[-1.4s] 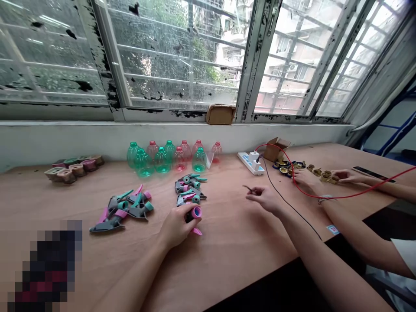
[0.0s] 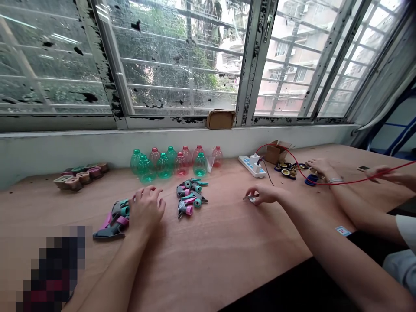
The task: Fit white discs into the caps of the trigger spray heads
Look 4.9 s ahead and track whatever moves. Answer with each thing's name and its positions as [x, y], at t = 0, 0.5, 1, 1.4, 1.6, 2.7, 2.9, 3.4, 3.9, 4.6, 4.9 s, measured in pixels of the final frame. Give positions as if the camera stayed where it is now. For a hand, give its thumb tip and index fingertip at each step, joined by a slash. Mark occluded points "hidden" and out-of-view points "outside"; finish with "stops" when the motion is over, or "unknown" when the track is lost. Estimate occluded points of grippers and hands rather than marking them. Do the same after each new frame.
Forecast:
metal tweezers: [248, 197] [250, 196] [206, 199] [206, 204] [205, 201] [210, 227] [210, 227] [207, 223] stops
pink and grey spray head: [151, 207] [143, 213] stops
pink and grey spray head: [185, 210] [185, 210] [187, 211] [187, 220] [185, 220] [195, 229] [195, 230] [196, 226] [195, 229] [195, 226] [194, 225]
small white disc: hidden hidden hidden hidden [189, 220] [198, 229] [198, 230] [199, 227] [199, 230] [198, 226] [197, 226]
left hand: [161, 199]/[162, 192] [186, 208]/[188, 203] [184, 218]/[195, 207] [187, 225]/[195, 213] [190, 226]/[196, 217] [200, 236]/[206, 230] [201, 237]/[205, 231] [201, 233]/[206, 225] [201, 236]/[205, 234] [201, 233]/[204, 229] [200, 233]/[202, 229]
right hand: [256, 206]/[247, 198] [254, 203]/[252, 199] [206, 203]/[207, 206] [203, 207]/[201, 207] [208, 201]/[204, 205] [215, 227]/[220, 234] [214, 225]/[216, 231] [218, 226]/[215, 229] [213, 227]/[220, 233] [212, 228]/[211, 235] [211, 228]/[212, 240]

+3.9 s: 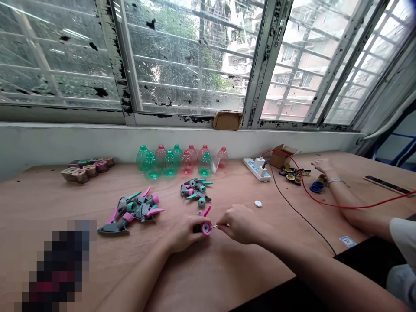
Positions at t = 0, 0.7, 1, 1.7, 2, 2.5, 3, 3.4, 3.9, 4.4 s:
metal tweezers: [216, 226] [215, 225] [213, 225] [213, 223] [212, 223] [263, 198] [256, 189] [208, 194] [210, 201] [208, 209]
pink and grey spray head: [203, 227] [202, 224] [201, 223] [201, 223] [201, 222] [201, 222] [202, 222] [164, 194] [146, 215] [146, 215]
teal and grey spray head: [201, 201] [201, 201] [201, 201] [201, 201] [201, 201] [201, 201] [201, 201] [201, 201] [207, 200] [204, 215]
small white disc: [206, 228] [205, 225] [204, 224] [205, 224] [205, 223] [258, 200] [258, 204] stops
left hand: [208, 234]/[211, 233] [207, 232]/[210, 227] [206, 231]/[208, 228] [207, 232]/[210, 227] [208, 231]/[211, 225] [207, 231]/[210, 223] [208, 232]/[211, 222] [170, 198]/[171, 189] [185, 206]/[188, 200] [198, 219]/[199, 207]
right hand: [220, 226]/[226, 233] [219, 227]/[216, 234] [217, 227]/[218, 239] [215, 224]/[215, 236] [215, 227]/[210, 229] [268, 198]/[268, 201] [258, 191]/[258, 194] [206, 200]/[207, 195] [209, 205]/[205, 201] [205, 212]/[203, 213]

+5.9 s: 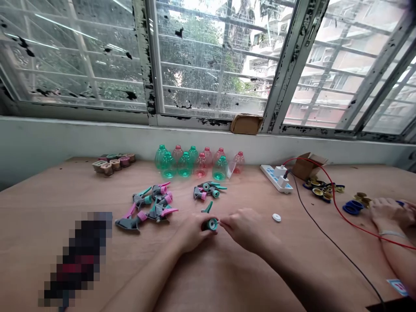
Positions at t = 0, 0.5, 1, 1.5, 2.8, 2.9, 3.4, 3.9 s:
metal tweezers: [220, 223] [219, 223] [221, 226] [219, 225] [248, 212] [269, 213] [282, 208] [217, 196]
teal and grey spray head: [210, 223] [209, 224] [210, 226] [207, 222] [208, 221] [208, 220] [210, 220] [185, 193]
small white disc: [213, 224] [213, 225] [213, 226] [210, 222] [240, 211] [261, 214] [278, 217] [278, 217]
left hand: [215, 233]/[221, 222] [214, 232]/[220, 223] [213, 233]/[218, 228] [213, 232]/[216, 225] [215, 232]/[217, 222] [215, 232]/[217, 222] [215, 229]/[216, 221] [190, 204]/[194, 195]
right hand: [223, 222]/[227, 229] [229, 224]/[230, 231] [224, 226]/[228, 234] [223, 225]/[222, 233] [251, 215]/[248, 216] [270, 215]/[269, 218] [284, 208]/[286, 211] [217, 200]/[216, 192]

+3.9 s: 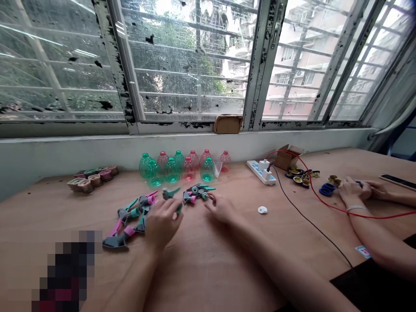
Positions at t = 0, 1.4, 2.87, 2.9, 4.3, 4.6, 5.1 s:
metal tweezers: [207, 199] [211, 222] [208, 213] [209, 213] [206, 221] stops
teal and grey spray head: [173, 202] [150, 212] stops
pink and grey spray head: [189, 198] [199, 224] [194, 218] [194, 218] [194, 220] stops
left hand: [180, 212]/[183, 203] [201, 231]/[204, 212] [200, 223]/[201, 215] [200, 223]/[202, 215] [198, 226]/[202, 218] [198, 226]/[202, 217] [198, 229]/[203, 220]
right hand: [207, 204]/[206, 195] [205, 228]/[203, 224] [213, 214]/[212, 215] [213, 213]/[213, 215] [212, 220]/[214, 226] [211, 221]/[212, 226] [209, 222]/[207, 223]

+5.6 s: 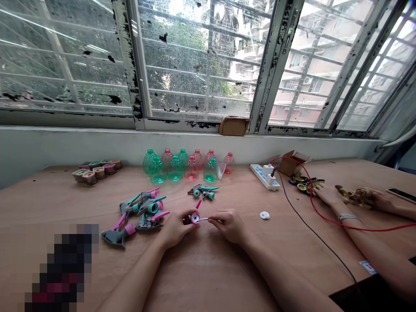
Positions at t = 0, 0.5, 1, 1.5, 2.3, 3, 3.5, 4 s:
metal tweezers: [205, 219] [204, 217] [203, 217] [204, 216] [267, 200] [214, 208] [219, 207] [221, 206]
pink and grey spray head: [192, 218] [191, 216] [192, 216] [192, 217] [193, 215] [164, 195] stops
small white disc: [196, 218] [194, 216] [193, 216] [199, 216] [268, 216] stops
left hand: [198, 225]/[201, 217] [199, 223]/[200, 215] [201, 224]/[201, 215] [200, 225]/[201, 216] [199, 223]/[200, 215] [169, 204]/[172, 194] [183, 195]/[187, 186] [197, 190]/[199, 190]
right hand: [209, 220]/[208, 222] [208, 218]/[205, 221] [206, 219]/[204, 222] [211, 218]/[209, 217] [272, 200]/[272, 202] [219, 212]/[214, 213] [220, 210]/[216, 210] [220, 207]/[217, 210]

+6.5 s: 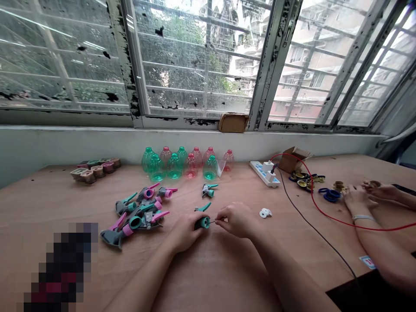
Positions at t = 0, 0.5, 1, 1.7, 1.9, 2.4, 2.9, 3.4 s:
right hand: [217, 221]/[217, 224] [215, 220]/[214, 221] [215, 218]/[218, 224] [218, 227]/[217, 229] [218, 226]/[217, 227] [217, 225]/[216, 224] [214, 221]/[211, 220] [211, 221]/[209, 220]

